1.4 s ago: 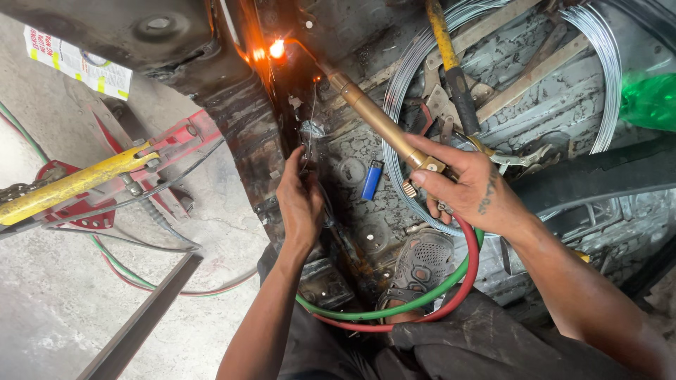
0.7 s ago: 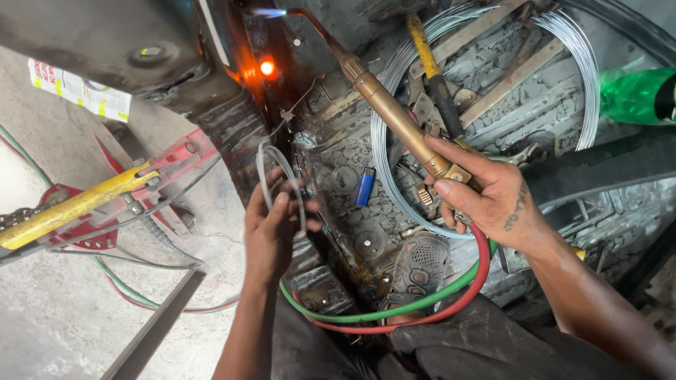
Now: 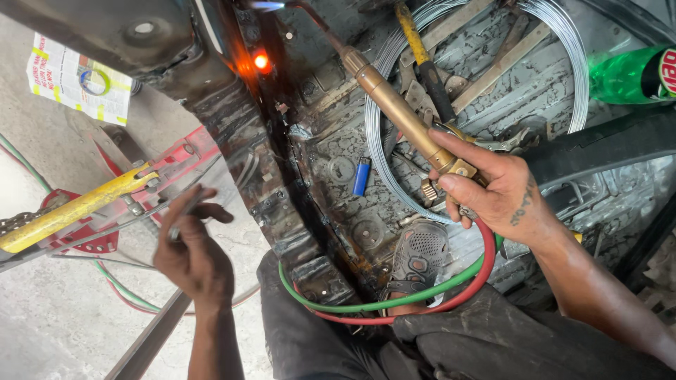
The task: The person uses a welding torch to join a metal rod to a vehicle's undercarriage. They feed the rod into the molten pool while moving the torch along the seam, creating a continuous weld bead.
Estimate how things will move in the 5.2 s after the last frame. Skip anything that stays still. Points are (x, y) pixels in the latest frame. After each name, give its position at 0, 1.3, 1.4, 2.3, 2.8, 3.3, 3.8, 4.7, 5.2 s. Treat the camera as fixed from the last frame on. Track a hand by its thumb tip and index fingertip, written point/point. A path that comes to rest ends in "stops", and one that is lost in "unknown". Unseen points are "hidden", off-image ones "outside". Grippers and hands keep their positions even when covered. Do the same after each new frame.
brass welding torch with hoses: (393, 106) (322, 158) (319, 155) (299, 135) (305, 141) (311, 145) (309, 145) (306, 147) (312, 155)
thin filler wire with looped end: (195, 198) (258, 238) (249, 227) (221, 188) (212, 185) (213, 183) (210, 182) (210, 185) (217, 193)
left hand: (184, 214)/(193, 189) (245, 271)/(250, 263) (241, 265)/(245, 253) (222, 222)/(228, 215) (216, 226)/(225, 219) (218, 222)/(229, 215) (217, 221)/(227, 215) (216, 224)/(227, 218) (223, 229)/(233, 224)
right hand: (438, 191)/(427, 142) (357, 215)/(349, 174) (350, 209)/(339, 168) (335, 184)/(325, 148) (340, 188)/(330, 153) (345, 191)/(335, 155) (343, 191)/(334, 157) (341, 194)/(331, 160) (346, 200)/(336, 166)

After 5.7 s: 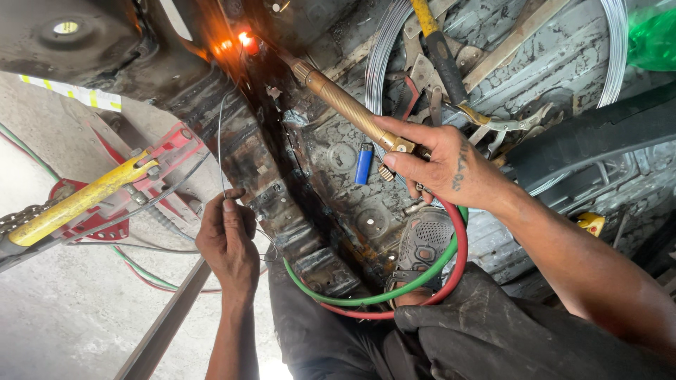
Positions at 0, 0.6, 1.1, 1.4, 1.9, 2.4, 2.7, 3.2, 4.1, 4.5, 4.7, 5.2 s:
brass welding torch with hoses: (342, 102) (345, 106) (349, 111) (349, 112) (352, 115) (355, 120) (358, 121) stops
thin filler wire with looped end: (220, 156) (223, 159) (228, 164) (228, 164) (230, 166) (236, 170) (238, 171) (239, 169) stops
left hand: (229, 202)/(242, 194) (233, 203)/(245, 196) (238, 206)/(250, 199) (237, 206)/(249, 198) (239, 209)/(251, 201) (245, 211)/(257, 203) (247, 211)/(258, 204) (248, 209)/(260, 201) (253, 210)/(265, 202) stops
right hand: (389, 164)/(373, 121) (390, 167)/(374, 123) (394, 170)/(379, 127) (394, 170)/(377, 126) (397, 173)/(380, 132) (400, 176)/(383, 136) (401, 177)/(384, 136) (405, 177)/(388, 136) stops

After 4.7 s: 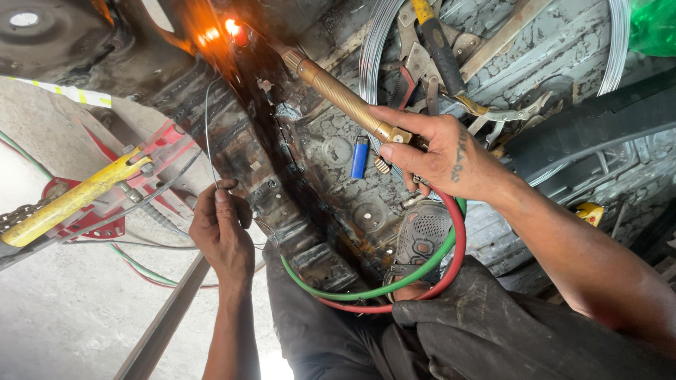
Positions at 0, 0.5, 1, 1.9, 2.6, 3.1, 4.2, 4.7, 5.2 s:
brass welding torch with hoses: (336, 92) (331, 92) (330, 89) (327, 88) (324, 83) (326, 79) (352, 91) (216, 286) (200, 299)
thin filler wire with looped end: (208, 151) (207, 150) (207, 147) (212, 149) (212, 148) (210, 145) (231, 164) (212, 268) (158, 239)
left hand: (220, 192)/(234, 186) (218, 191)/(234, 186) (218, 189)/(232, 182) (221, 185)/(233, 178) (221, 186)/(234, 179) (221, 182)/(233, 176) (235, 225)/(248, 220) (216, 321)/(237, 286) (171, 309)/(205, 282)
right hand: (383, 154)/(366, 110) (381, 155)/(365, 112) (380, 154)/(364, 110) (379, 152)/(362, 106) (377, 150)/(360, 104) (377, 147)/(360, 100) (424, 178)/(409, 115) (383, 308)/(317, 268) (415, 28)/outside

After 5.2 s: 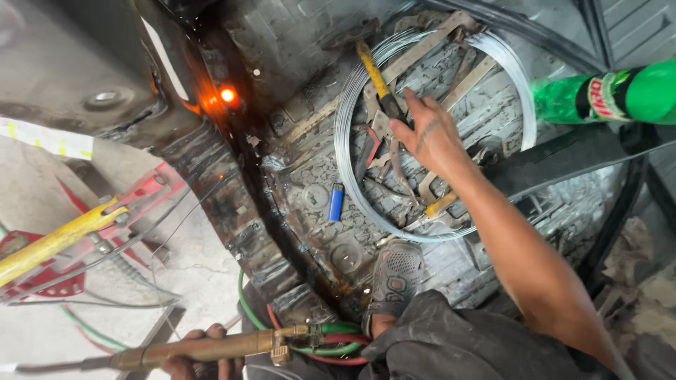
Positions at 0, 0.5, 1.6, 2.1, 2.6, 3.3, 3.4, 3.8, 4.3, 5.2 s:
brass welding torch with hoses: (195, 349) outside hidden hidden hidden (9, 333) outside (27, 320) (34, 320) (36, 334)
thin filler wire with looped end: (158, 290) (136, 316) hidden hidden hidden hidden hidden hidden (33, 282) (42, 300)
hammer with yellow and black handle: (382, 90) (288, 130) (442, 128) stops
flat rusty metal bar: hidden hidden hidden outside outside (200, 170) (173, 168) (177, 145) (177, 97) (127, 40)
left hand: (168, 361)/(201, 331) outside/(183, 350) unknown
right hand: (383, 123)/(397, 80) (291, 142)/(289, 120) (524, 199)/(527, 184) outside outside (195, 204)/(195, 156) (158, 174)/(160, 124) (149, 147)/(132, 84) (176, 122)/(157, 67) (136, 84)/(97, 3)

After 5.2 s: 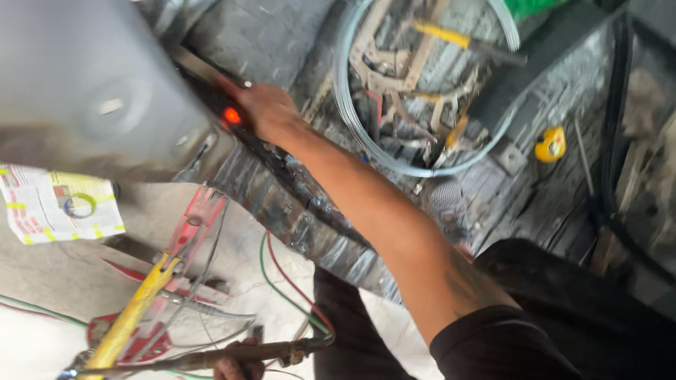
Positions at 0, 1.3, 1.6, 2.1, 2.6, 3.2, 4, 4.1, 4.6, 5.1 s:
brass welding torch with hoses: (217, 359) (215, 350) outside outside outside outside (479, 108) (470, 104) (396, 106) (386, 112)
thin filler wire with looped end: (206, 332) (183, 376) outside outside outside outside (356, 210) (355, 202) (348, 185) (331, 183)
flat rusty metal bar: (211, 76) (334, 196) (379, 139) (468, 122) stops
left hand: (211, 347)/(232, 335) (219, 354)/(239, 337) outside/(233, 377) outside outside outside (371, 247)/(363, 241) (370, 239)/(363, 233) (353, 225)/(347, 220) (337, 221)/(332, 218)
right hand: (234, 109)/(192, 50) (357, 212)/(331, 180) (435, 192)/(398, 154) outside outside outside (564, 141)/(526, 101) (548, 136)/(514, 100) (453, 131)/(423, 100) (440, 132)/(410, 106)

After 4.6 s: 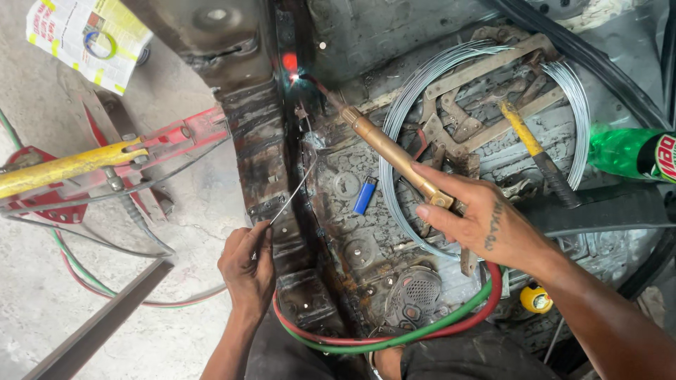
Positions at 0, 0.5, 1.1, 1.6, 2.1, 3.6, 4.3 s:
brass welding torch with hoses: (388, 149) (376, 148) (379, 140) (386, 146) (384, 146) (369, 138) (367, 136)
thin filler wire with looped end: (294, 192) (281, 178) (277, 176) (269, 165) (262, 164) stops
left hand: (268, 233)/(266, 224) (257, 218)/(256, 211) (253, 212)/(253, 207) (242, 212)/(245, 207) stops
right hand: (422, 215)/(419, 164) (410, 207)/(404, 161) (418, 201)/(410, 157) (425, 213)/(418, 161) (423, 216)/(415, 161) (406, 208)/(395, 148) (409, 208)/(400, 149)

